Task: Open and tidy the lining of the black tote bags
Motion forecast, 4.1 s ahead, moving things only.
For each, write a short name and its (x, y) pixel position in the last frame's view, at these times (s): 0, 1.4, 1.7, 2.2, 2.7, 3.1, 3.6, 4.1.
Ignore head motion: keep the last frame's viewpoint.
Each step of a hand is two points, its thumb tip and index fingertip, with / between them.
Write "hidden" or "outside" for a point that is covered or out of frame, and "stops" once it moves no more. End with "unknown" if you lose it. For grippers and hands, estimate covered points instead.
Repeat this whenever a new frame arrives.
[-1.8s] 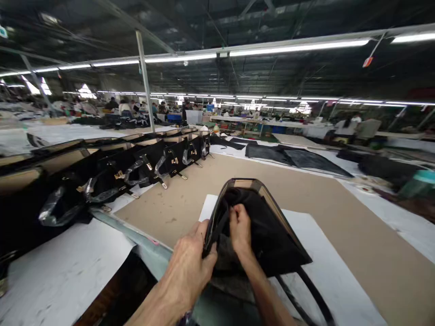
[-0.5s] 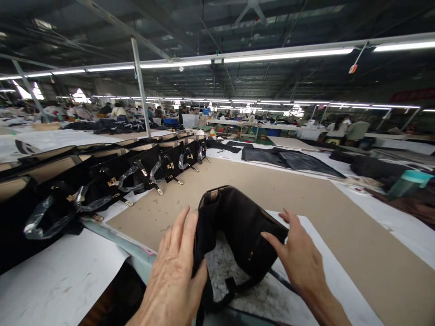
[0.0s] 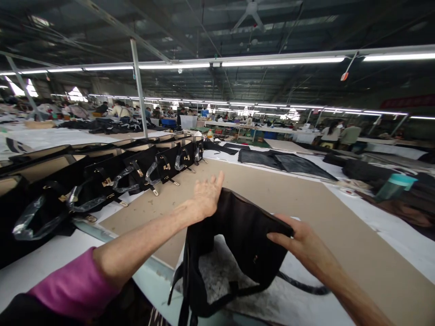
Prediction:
black tote bag: (231, 249) (243, 245) (241, 245) (241, 244) (241, 245) (239, 246) (234, 243) (233, 243)
left hand: (209, 206)/(222, 175) (243, 202)/(241, 206) (240, 203)/(240, 206) (240, 201)/(240, 204) (240, 201)/(240, 204) (243, 211)/(239, 190) (228, 204)/(229, 204) (228, 202)/(230, 205)
right hand: (272, 234)/(268, 227) (286, 224)/(280, 219) (287, 221)/(282, 220) (280, 215)/(277, 214) (268, 208)/(268, 213) (254, 203)/(257, 209) (254, 203)/(258, 209) (245, 199)/(248, 204)

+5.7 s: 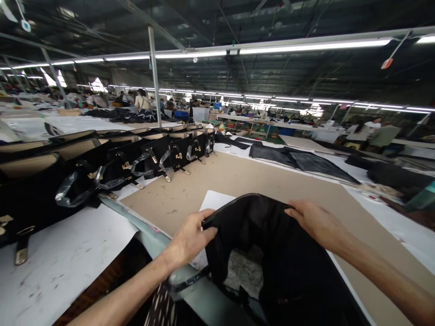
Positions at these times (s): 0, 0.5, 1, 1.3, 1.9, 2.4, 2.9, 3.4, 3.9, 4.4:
black tote bag: (272, 261) (274, 262) (269, 260) (268, 259) (266, 255) (267, 256) (267, 257) (260, 254) stops
left hand: (216, 232)/(219, 215) (209, 215)/(215, 213) (212, 207)/(215, 210) (214, 205)/(220, 205) (216, 206)/(229, 203) (231, 200)/(232, 204) (252, 207)/(259, 206) (265, 206)/(261, 209) (265, 204)/(264, 206) (270, 204)/(263, 207)
right hand: (290, 211)/(289, 214) (298, 221)/(298, 224) unknown

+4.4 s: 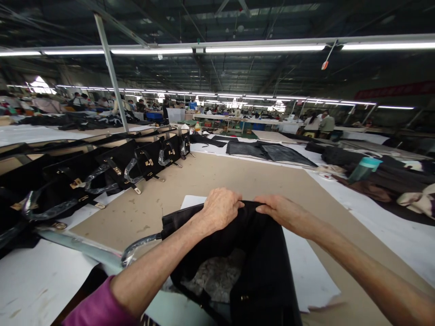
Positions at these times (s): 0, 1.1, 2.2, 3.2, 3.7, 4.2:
black tote bag: (235, 259) (225, 263) (226, 264) (265, 291) (232, 231) (207, 246)
left hand: (242, 204)/(236, 208) (173, 222)/(175, 230) (176, 223)/(180, 227) (117, 222)/(127, 216) (191, 225)/(188, 199) (166, 207)/(182, 192)
right hand: (258, 208)/(256, 210) (201, 207)/(210, 218) (206, 208)/(218, 217) (249, 205)/(251, 207) (269, 218)/(265, 214) unknown

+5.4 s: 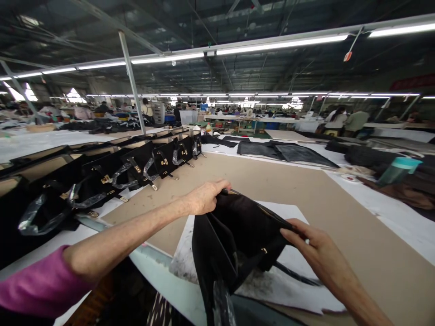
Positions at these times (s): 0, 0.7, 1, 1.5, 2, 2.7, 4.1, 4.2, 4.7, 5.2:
black tote bag: (235, 246) (232, 243) (232, 240) (231, 238) (229, 239) (231, 239) (231, 240) (231, 239) (228, 234) (230, 232)
left hand: (212, 200)/(230, 194) (221, 207)/(217, 206) (224, 201)/(219, 203) (223, 197)/(219, 199) (224, 196)/(219, 199) (225, 198)/(219, 200) (223, 196)/(221, 195) (221, 201)/(219, 189) (192, 203)/(202, 198) (196, 196)/(204, 186)
right hand: (284, 231)/(279, 231) (276, 220)/(267, 214) (277, 216)/(271, 212) (276, 211)/(271, 211) (265, 215)/(265, 204) (267, 208)/(267, 211) (235, 193)/(238, 202) (234, 192)/(237, 201) (234, 190)/(234, 198) (236, 193)/(238, 200)

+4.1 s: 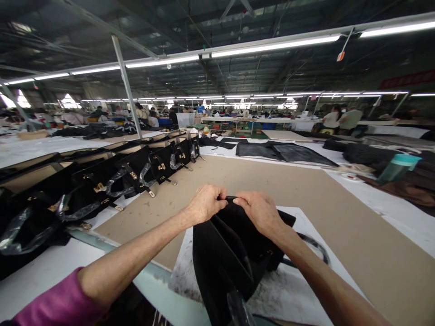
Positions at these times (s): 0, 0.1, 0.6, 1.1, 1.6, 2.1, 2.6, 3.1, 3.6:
black tote bag: (237, 254) (236, 252) (232, 247) (234, 245) (250, 260) (235, 271) (217, 268) (224, 267) (214, 266)
left hand: (225, 204)/(223, 203) (223, 209)/(221, 196) (192, 213)/(202, 206) (196, 204)/(204, 193) (215, 274)/(191, 218) (177, 304)/(189, 252) (153, 283)/(166, 251) (162, 269)/(173, 261) (156, 262)/(165, 255)
right hand: (238, 200)/(242, 209) (237, 199)/(240, 209) (237, 197)/(237, 205) (239, 200)/(242, 208) (250, 213)/(257, 223) (226, 213)/(228, 212) (230, 215)/(227, 218) (223, 229)/(224, 233) (226, 224)/(231, 227)

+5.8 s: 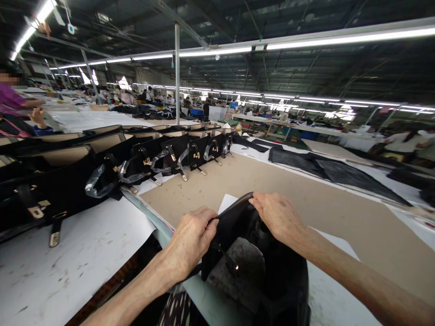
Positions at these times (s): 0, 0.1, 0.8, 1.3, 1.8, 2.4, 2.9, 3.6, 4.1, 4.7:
black tote bag: (254, 264) (255, 264) (253, 261) (254, 262) (253, 261) (251, 259) (249, 255) (247, 254) (253, 254) (297, 286)
left hand: (216, 220)/(221, 227) (217, 221)/(220, 227) (217, 221)/(221, 228) (221, 224)/(225, 233) (217, 219)/(220, 222) (219, 215)/(219, 227) (239, 206)/(234, 207) (239, 203)/(232, 207) (250, 205)/(256, 203) (249, 216)/(262, 218)
right hand: (253, 201)/(257, 208) (252, 200)/(256, 206) (251, 198)/(254, 203) (251, 195)/(253, 201) (249, 195)/(257, 205) (249, 195)/(256, 204) (248, 195)/(254, 204) (248, 194)/(253, 203) (277, 222)/(289, 190) (309, 231)/(295, 229)

